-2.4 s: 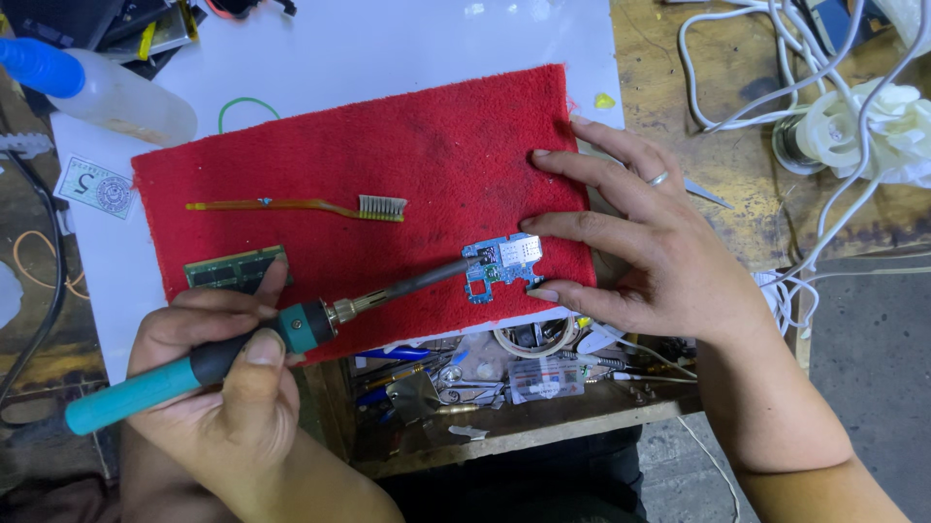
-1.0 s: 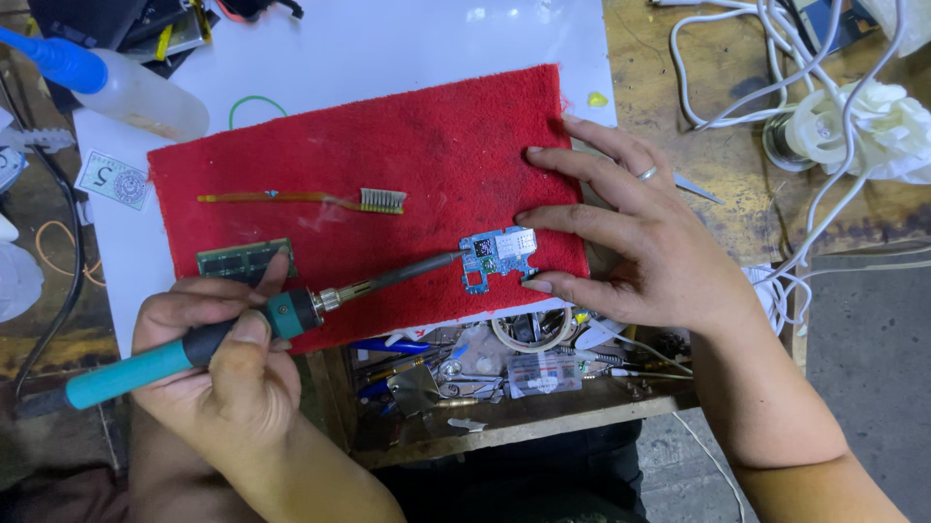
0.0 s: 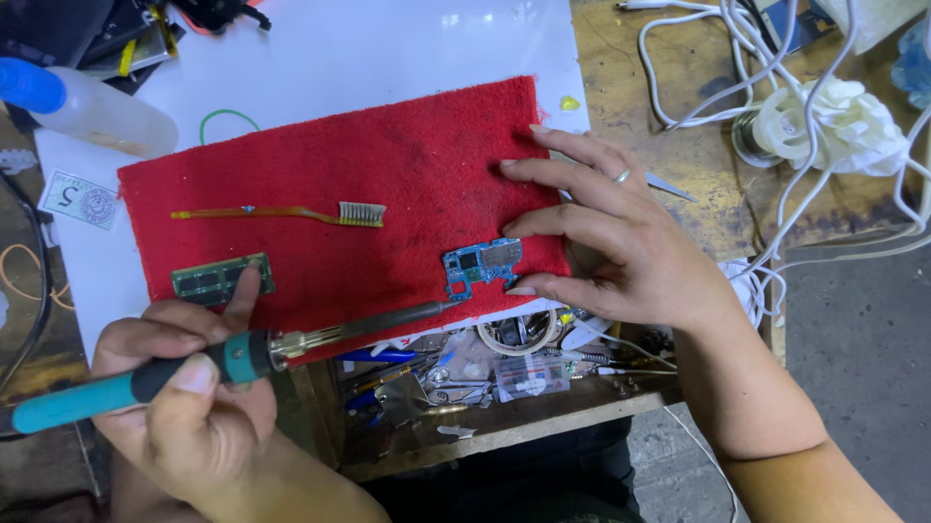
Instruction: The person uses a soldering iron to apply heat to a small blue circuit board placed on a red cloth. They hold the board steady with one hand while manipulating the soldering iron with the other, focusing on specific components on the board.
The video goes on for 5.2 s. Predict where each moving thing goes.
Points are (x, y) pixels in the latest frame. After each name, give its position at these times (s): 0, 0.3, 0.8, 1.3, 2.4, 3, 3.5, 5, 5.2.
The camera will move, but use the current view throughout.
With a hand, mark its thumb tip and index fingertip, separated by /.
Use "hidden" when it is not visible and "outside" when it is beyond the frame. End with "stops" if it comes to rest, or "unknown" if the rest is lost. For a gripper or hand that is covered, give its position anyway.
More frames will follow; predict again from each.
teal-handled soldering iron: (230, 360) (232, 352) (259, 341) (266, 341) stops
left hand: (198, 362)/(198, 358) (195, 354)/(192, 344) (231, 337)/(213, 338) (242, 335)/(220, 335) stops

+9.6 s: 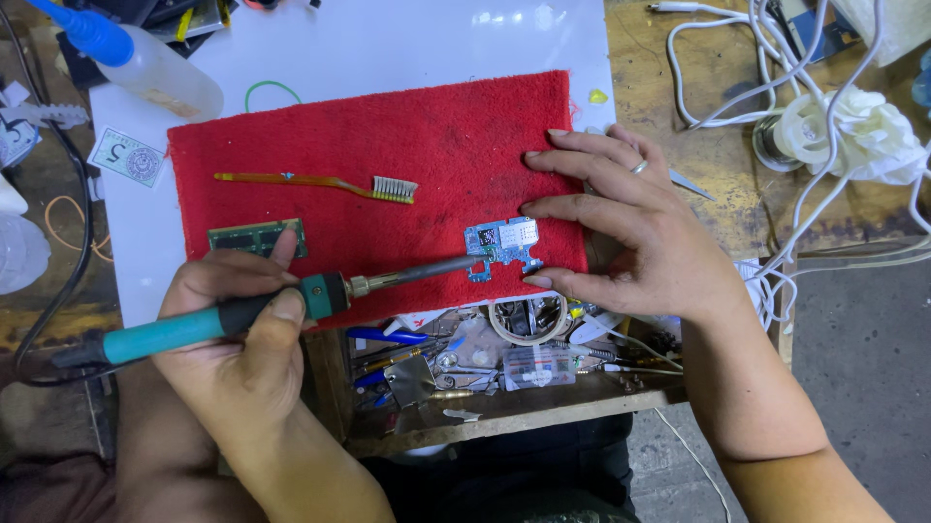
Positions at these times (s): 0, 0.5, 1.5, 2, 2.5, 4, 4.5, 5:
teal-handled soldering iron: (305, 301) (304, 298) (311, 298) (305, 299) (308, 300) (251, 301) (246, 278) (225, 250)
small blue circuit board: (502, 245) (503, 244) (501, 243) (500, 242) (503, 244) (588, 188) (538, 267) (516, 236)
red cloth: (383, 196) (383, 196) (383, 196) (383, 196) (383, 196) (383, 196) (383, 204) (361, 170)
left hand: (291, 291)/(270, 292) (289, 292)/(267, 291) (293, 294)/(269, 288) (294, 291)/(272, 291) (291, 292)/(270, 287) (217, 290)/(216, 292) (207, 272)/(199, 270) (181, 254)/(181, 261)
right hand: (545, 285)/(535, 218) (546, 285)/(535, 218) (543, 284)/(534, 219) (544, 284)/(532, 217) (539, 284)/(533, 220) (628, 230)/(630, 164) (587, 297)/(571, 233) (564, 271)/(553, 204)

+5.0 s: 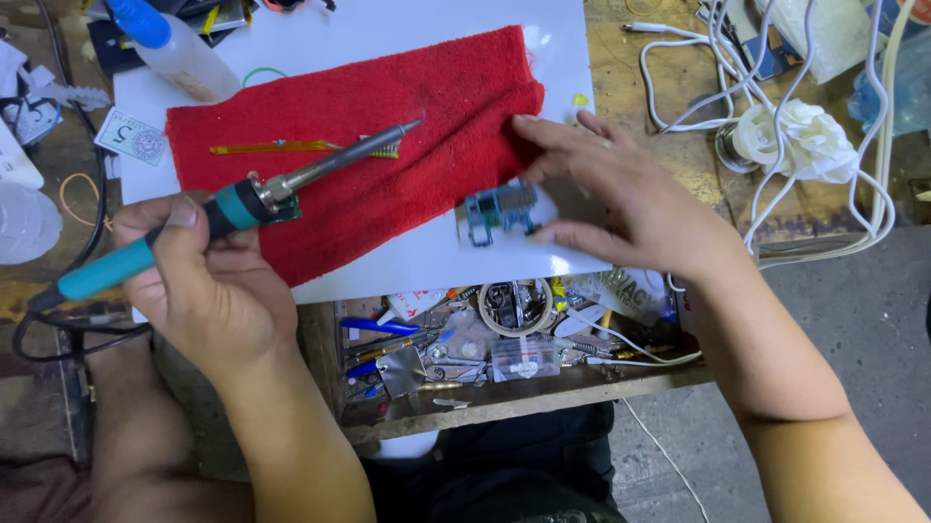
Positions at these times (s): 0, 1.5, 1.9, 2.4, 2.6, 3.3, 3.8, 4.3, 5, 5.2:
teal-handled soldering iron: (225, 212) (305, 295) (318, 288) (337, 277) (337, 279) (339, 286) (336, 288) (329, 289) stops
small blue circuit board: (499, 211) (517, 263) stops
red cloth: (356, 151) (391, 137) stops
left hand: (184, 211)/(184, 218) (282, 289)/(267, 281) (298, 280)/(280, 276) (318, 274)/(298, 268) (320, 274)/(300, 269) (321, 282)/(301, 274) (316, 283)/(299, 276) (309, 282)/(292, 276) stops
right hand: (544, 244)/(533, 180) (554, 294)/(549, 242) (560, 297)/(549, 239) (554, 293)/(547, 237) stops

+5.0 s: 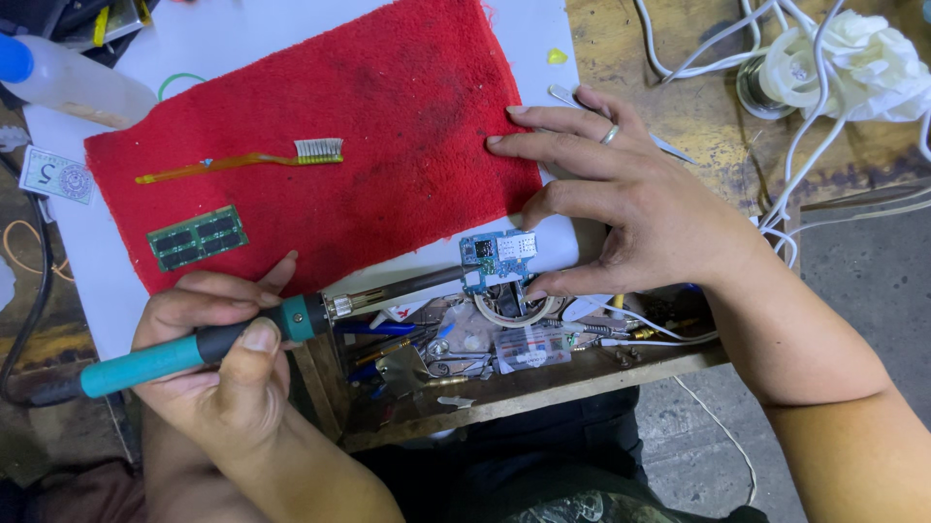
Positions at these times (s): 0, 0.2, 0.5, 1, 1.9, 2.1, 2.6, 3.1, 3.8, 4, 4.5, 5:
left hand: (258, 321)/(239, 317) (260, 319)/(240, 314) (261, 319)/(241, 314) (263, 318)/(242, 315) (274, 316)/(247, 311) (276, 317)/(246, 309) (272, 322)/(247, 313) (274, 316)/(246, 308) stops

